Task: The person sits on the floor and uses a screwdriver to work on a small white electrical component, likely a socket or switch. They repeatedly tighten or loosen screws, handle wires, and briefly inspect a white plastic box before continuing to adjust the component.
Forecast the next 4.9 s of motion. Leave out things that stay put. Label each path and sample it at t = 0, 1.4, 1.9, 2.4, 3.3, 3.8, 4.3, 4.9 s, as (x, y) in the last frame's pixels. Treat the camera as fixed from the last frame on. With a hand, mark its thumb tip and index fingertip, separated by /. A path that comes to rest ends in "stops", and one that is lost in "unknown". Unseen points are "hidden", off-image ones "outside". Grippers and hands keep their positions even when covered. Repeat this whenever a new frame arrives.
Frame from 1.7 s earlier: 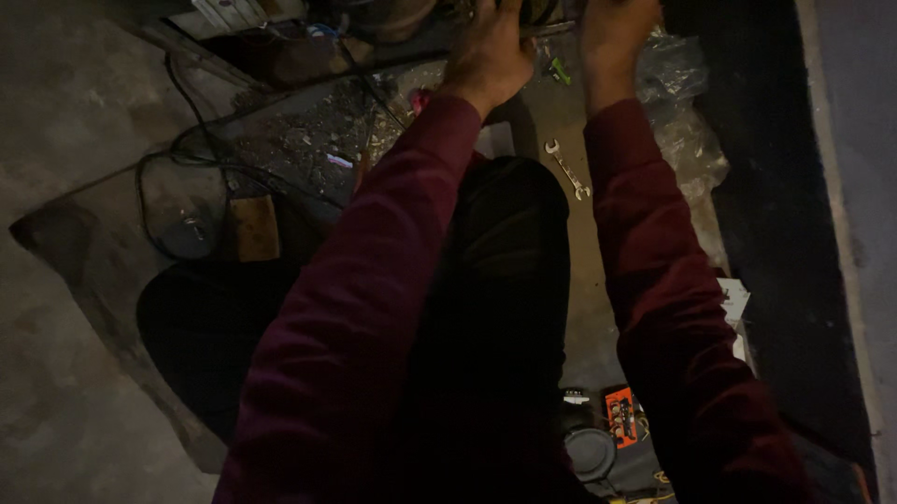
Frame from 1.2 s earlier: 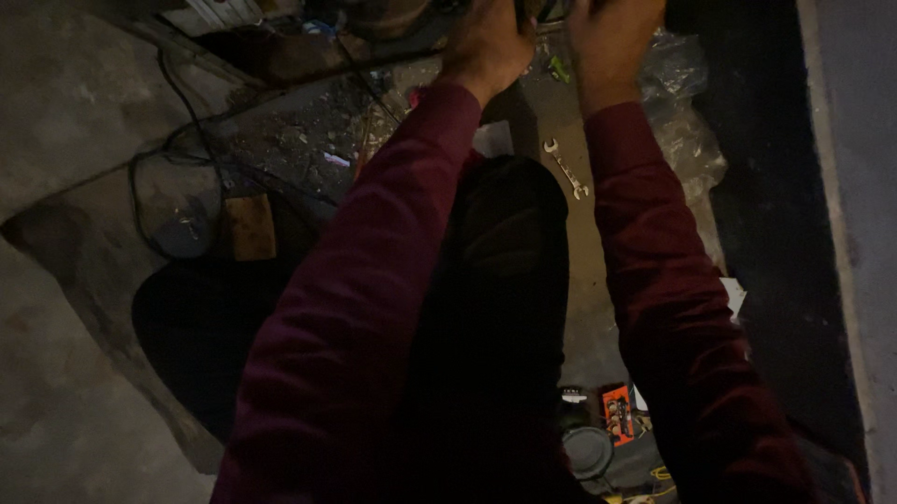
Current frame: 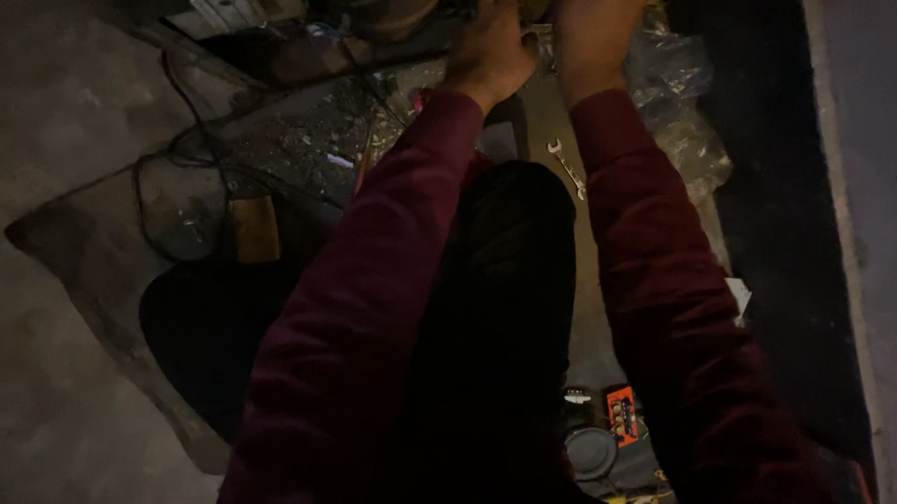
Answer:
left hand: (527, 44)/outside (517, 54)/(508, 5) (519, 52)/outside (520, 53)/outside (530, 25)/outside (527, 36)/outside (548, 19)/outside (535, 25)/outside

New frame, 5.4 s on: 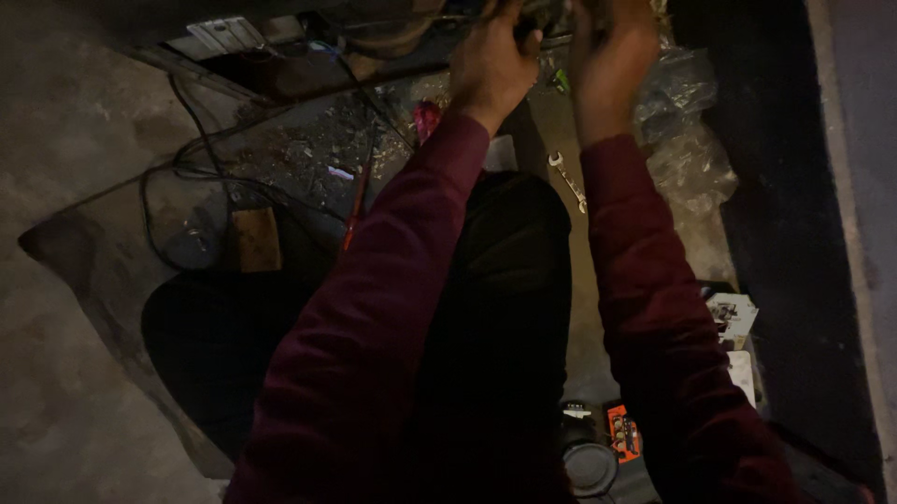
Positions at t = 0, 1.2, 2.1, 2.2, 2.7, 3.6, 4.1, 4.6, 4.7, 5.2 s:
left hand: (537, 31)/outside (530, 26)/outside (406, 42)/(397, 15) (388, 50)/(371, 22) (347, 54)/(347, 31) (330, 28)/(326, 12) (335, 38)/(326, 19) (352, 46)/(324, 17) (353, 49)/(322, 18) (343, 88)/(320, 65)
right hand: (582, 5)/outside (574, 11)/outside (426, 36)/(411, 30) (416, 35)/(397, 29) (392, 37)/(366, 43) (391, 25)/(382, 26) (368, 26)/(359, 24) (362, 26)/(369, 10) (360, 26)/(365, 16) (339, 46)/(346, 17)

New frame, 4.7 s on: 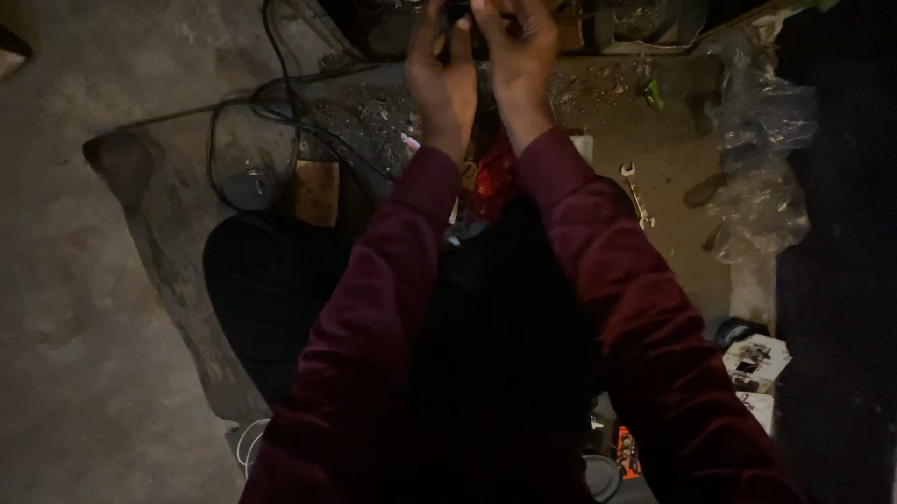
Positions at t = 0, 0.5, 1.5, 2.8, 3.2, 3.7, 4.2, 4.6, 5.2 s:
red-handled screwdriver: hidden hidden (438, 151) (426, 144) (474, 235) (490, 238) (474, 209) (470, 198) (459, 189)
white three-pin plug: (453, 211) (453, 211) (453, 211) (453, 211) (453, 211) (458, 209) (451, 195) (438, 185) (430, 179)
left hand: (465, 26)/outside (445, 61)/(428, 35) (415, 157)/(421, 147) (427, 194)/(421, 184) (487, 248)/(466, 220) (452, 231)/(443, 204) (451, 213)/(439, 204) (438, 201)/(428, 188) (433, 195)/(422, 183)
right hand: (481, 5)/outside (452, 20)/outside (455, 4)/outside (461, 225)/(469, 191) (464, 192)/(461, 206) (477, 210)/(473, 204) (468, 219)/(466, 204) (465, 214)/(464, 199) (461, 214)/(460, 188)

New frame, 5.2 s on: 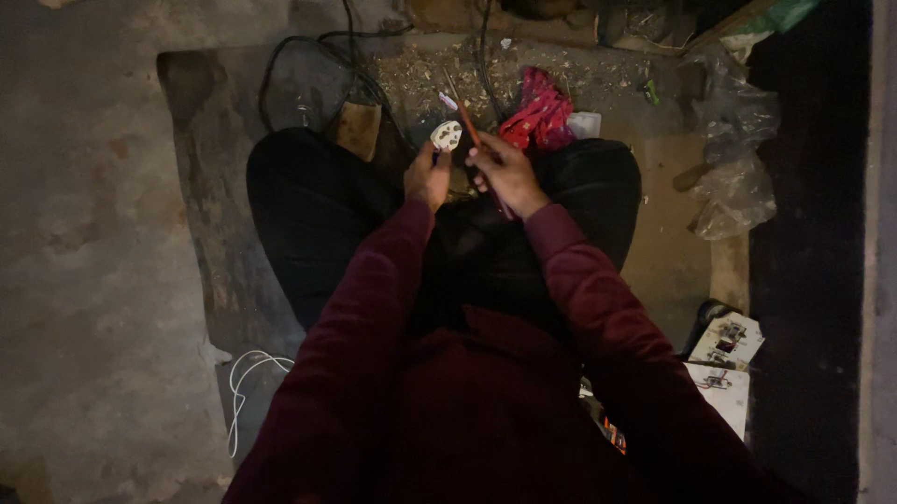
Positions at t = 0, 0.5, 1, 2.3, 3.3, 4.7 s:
red-handled screwdriver: (474, 137) (469, 138) (465, 130) (453, 141) stops
white three-pin plug: (446, 136) (438, 130) (415, 117) (468, 152) (478, 141) hidden
left hand: (447, 148)/(436, 142) (442, 143)/(432, 135) (419, 126)/(416, 115) (462, 167)/(455, 155) (472, 149)/(465, 126) (538, 115)/(542, 107)
right hand: (474, 158)/(473, 140) (470, 156)/(471, 136) (471, 150)/(474, 163) (494, 74)/(498, 67) (499, 109)/(486, 110) (578, 111)/(566, 107)

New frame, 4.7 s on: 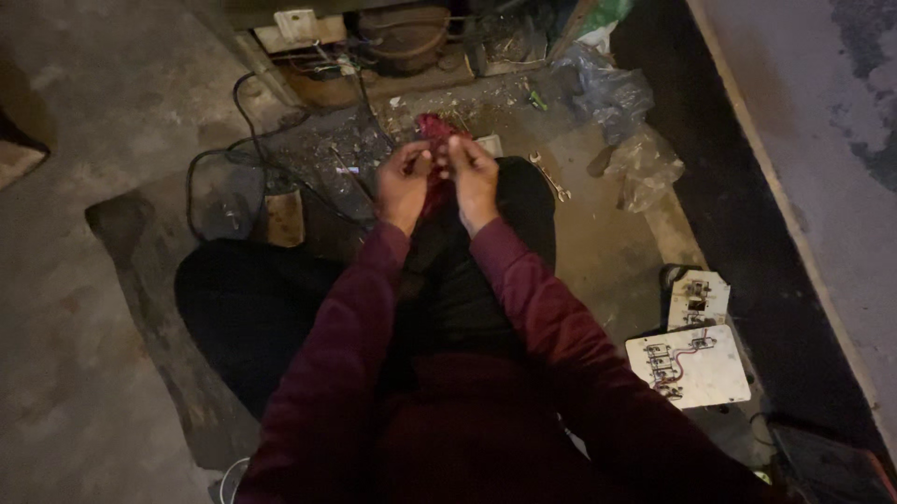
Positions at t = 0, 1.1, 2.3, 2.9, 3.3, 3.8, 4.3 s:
white three-pin plug: hidden hidden hidden (407, 214) (402, 197) (387, 204) (380, 206)
left hand: (425, 157)/(427, 149) (509, 91)/(502, 43) (428, 193)/(418, 176) (410, 235)/(405, 225) (397, 217)/(389, 211) (393, 216)/(382, 205) (381, 210)/(375, 210)
right hand: (455, 143)/(446, 142) (544, 41)/(549, 40) (440, 189)/(436, 179) (405, 235)/(406, 209) (401, 214)/(405, 187) (398, 218)/(406, 184) (418, 248)/(432, 229)

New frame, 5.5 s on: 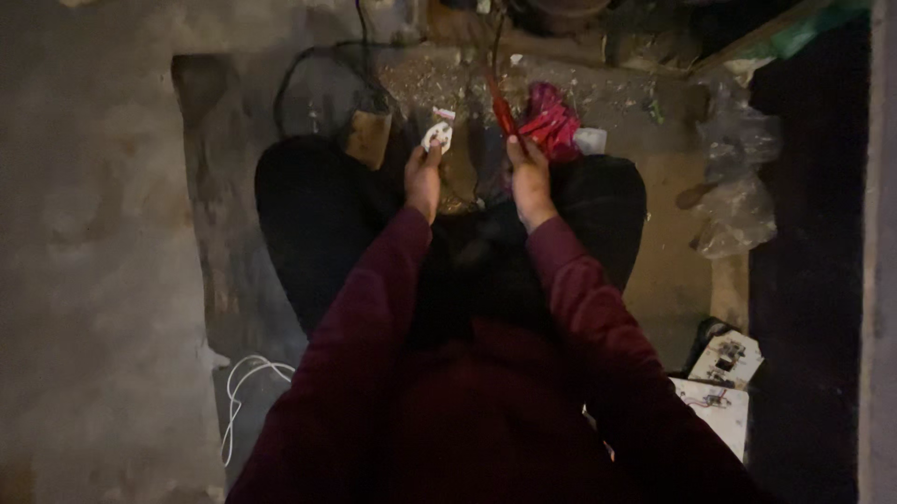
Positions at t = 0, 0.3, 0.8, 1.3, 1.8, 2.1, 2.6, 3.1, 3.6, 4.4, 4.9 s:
red-handled screwdriver: (502, 109) (506, 110) (507, 109) (504, 104) (480, 113) (505, 114) (501, 118) (506, 112) (497, 110) (526, 98) (477, 121)
white three-pin plug: (437, 137) (442, 140) (445, 139) (444, 138) (456, 134) (453, 137) (459, 144) (455, 143) (450, 138) (438, 115) (494, 140)
left hand: (437, 143)/(445, 143) (439, 144)/(447, 140) (440, 144)/(450, 144) (444, 143)/(451, 143) (449, 145)/(450, 140) (459, 158)/(440, 138) (464, 163)/(451, 141) (460, 163)/(452, 143) (454, 157)/(444, 138) (444, 130)/(434, 111) (459, 138)/(462, 149)
right hand: (515, 138)/(507, 147) (520, 137)/(515, 149) (520, 137)/(512, 146) (514, 137)/(510, 131) (501, 138)/(494, 129) (517, 138)/(510, 135) (512, 141)/(505, 140) (521, 135)/(512, 131) (519, 138)/(511, 142) (540, 143)/(537, 123) (468, 157)/(474, 137)

